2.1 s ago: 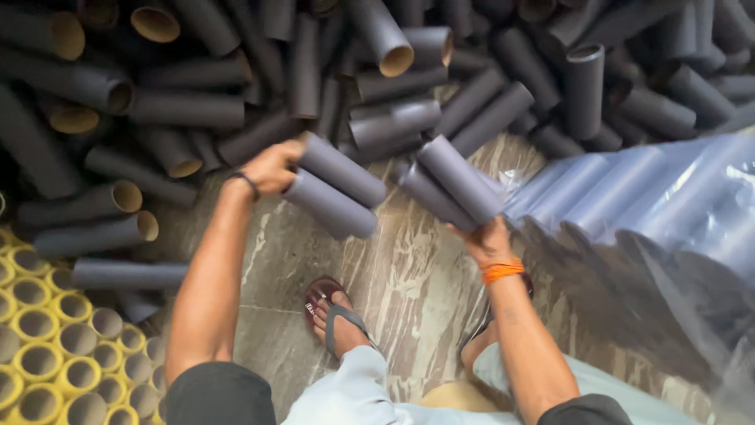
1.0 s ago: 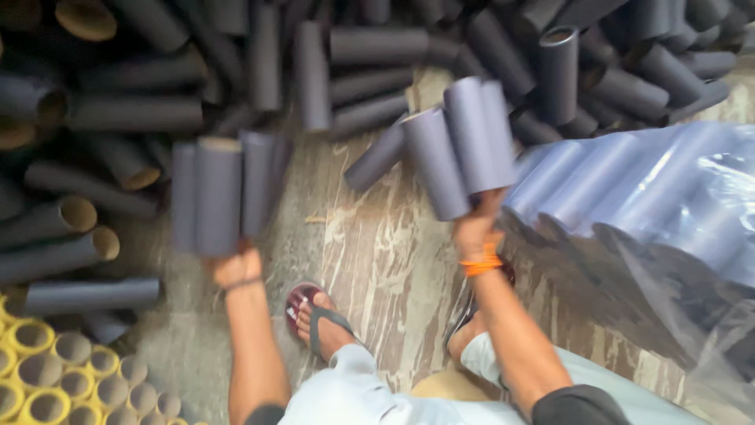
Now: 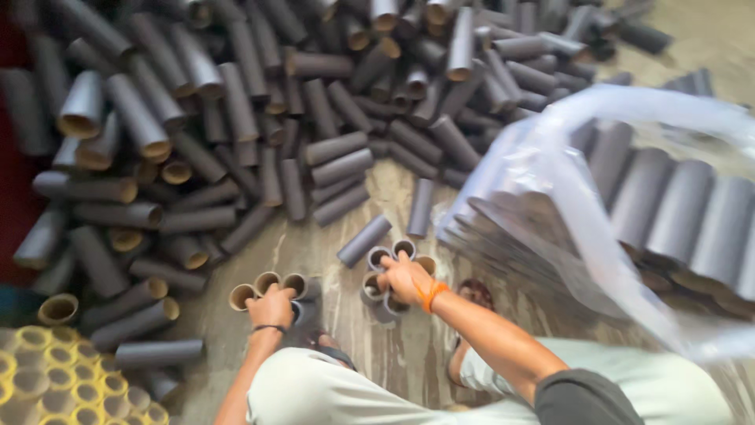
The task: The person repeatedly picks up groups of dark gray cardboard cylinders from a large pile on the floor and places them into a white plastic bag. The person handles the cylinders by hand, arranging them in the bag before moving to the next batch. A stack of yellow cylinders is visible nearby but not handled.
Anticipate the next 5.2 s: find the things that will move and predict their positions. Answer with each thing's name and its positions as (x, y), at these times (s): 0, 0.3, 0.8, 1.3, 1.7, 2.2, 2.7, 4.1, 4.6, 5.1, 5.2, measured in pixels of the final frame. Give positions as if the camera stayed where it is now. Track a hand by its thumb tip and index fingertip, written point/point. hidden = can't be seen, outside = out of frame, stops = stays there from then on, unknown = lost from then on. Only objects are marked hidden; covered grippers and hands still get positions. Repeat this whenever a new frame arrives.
bunch of dark gray cardboard cylinders: (274, 299) (325, 247) (734, 133) outside outside outside (621, 132) (623, 113) stops
bunch of dark gray cardboard cylinders: (395, 281) (564, 296) outside outside outside outside outside outside outside hidden hidden
translucent white plastic bag: (613, 213) (613, 213) (613, 213) (592, 201) (568, 182) (590, 164) (613, 176) (609, 158) (621, 167) (442, 255) (442, 255)
left hand: (285, 304)/(292, 294) (270, 275)/(274, 256) (676, 210)/(710, 203) (555, 52)/(539, 81) (550, 38)/(534, 32) (537, 126)/(543, 96) (559, 78)/(579, 34) outside outside (598, 249)/(624, 218) (451, 239)/(450, 209)
right hand: (394, 294)/(382, 291) (566, 312)/(563, 285) (703, 249)/(749, 224) outside outside outside (569, 163)/(586, 115) outside outside (686, 253)/(698, 195) (501, 264)/(479, 219)

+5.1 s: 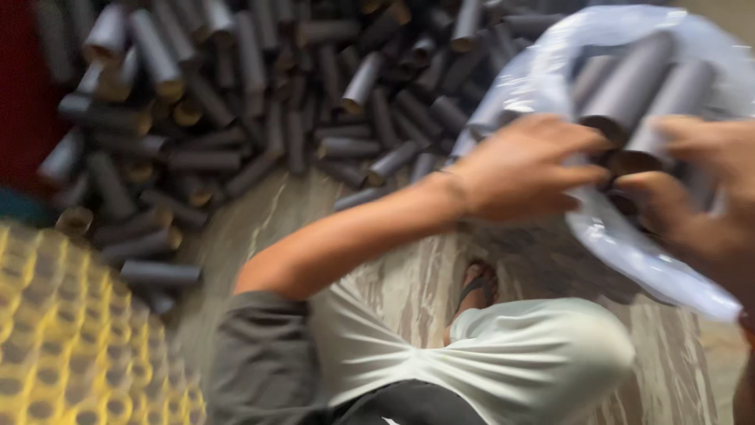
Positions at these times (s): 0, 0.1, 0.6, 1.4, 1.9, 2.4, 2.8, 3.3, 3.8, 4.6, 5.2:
bunch of dark gray cardboard cylinders: hidden hidden (367, 230) (357, 233) (358, 232) (379, 244) (372, 251) (374, 265) (434, 176) (424, 217) (347, 164)
bunch of dark gray cardboard cylinders: hidden hidden hidden hidden hidden hidden hidden hidden hidden (354, 206) (282, 218)
left hand: (566, 211)/(595, 179) (423, 175)/(426, 144) (195, 383)/(188, 377) outside outside outside (289, 322)/(280, 308) (329, 237)/(340, 217) (355, 235)/(363, 216) (325, 218)/(329, 206) (265, 244)/(269, 240)
right hand: (632, 198)/(653, 138) (460, 197)/(446, 149) (394, 247)/(358, 217) (375, 253)/(350, 221) (376, 251)/(352, 220) (414, 235)/(375, 225) (424, 259)/(380, 250) (397, 269)/(398, 249) (435, 194)/(418, 188) (429, 236)/(419, 230) (365, 169)/(365, 160)

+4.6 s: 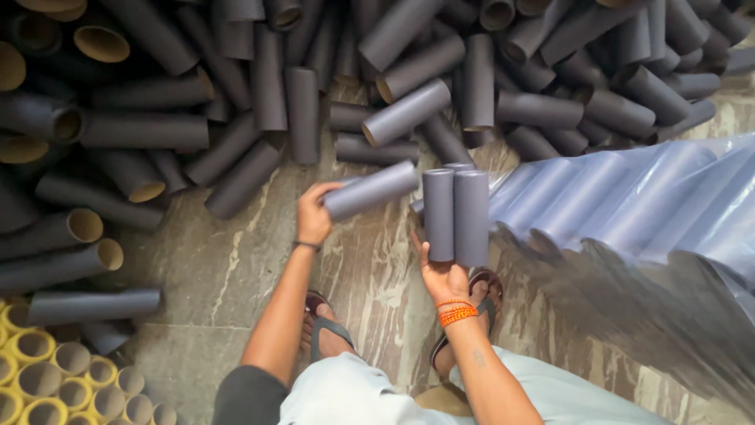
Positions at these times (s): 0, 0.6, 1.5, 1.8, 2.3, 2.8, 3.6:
bunch of dark gray cardboard cylinders: (455, 215) (365, 132) (441, 131) (437, 124) (393, 167) (415, 290) outside
bunch of dark gray cardboard cylinders: (370, 190) (267, 180) (283, 213) (240, 112) (226, 212) (257, 267) outside
left hand: (333, 203)/(339, 187) (248, 215)/(252, 206) (241, 241)/(250, 224) (224, 157)/(219, 146) (214, 256)/(180, 237) (253, 276)/(252, 250) outside
right hand: (460, 241)/(446, 229) (392, 147)/(390, 130) (432, 177)/(436, 155) (428, 183)/(435, 155) (411, 223)/(405, 212) (411, 310)/(405, 304) outside

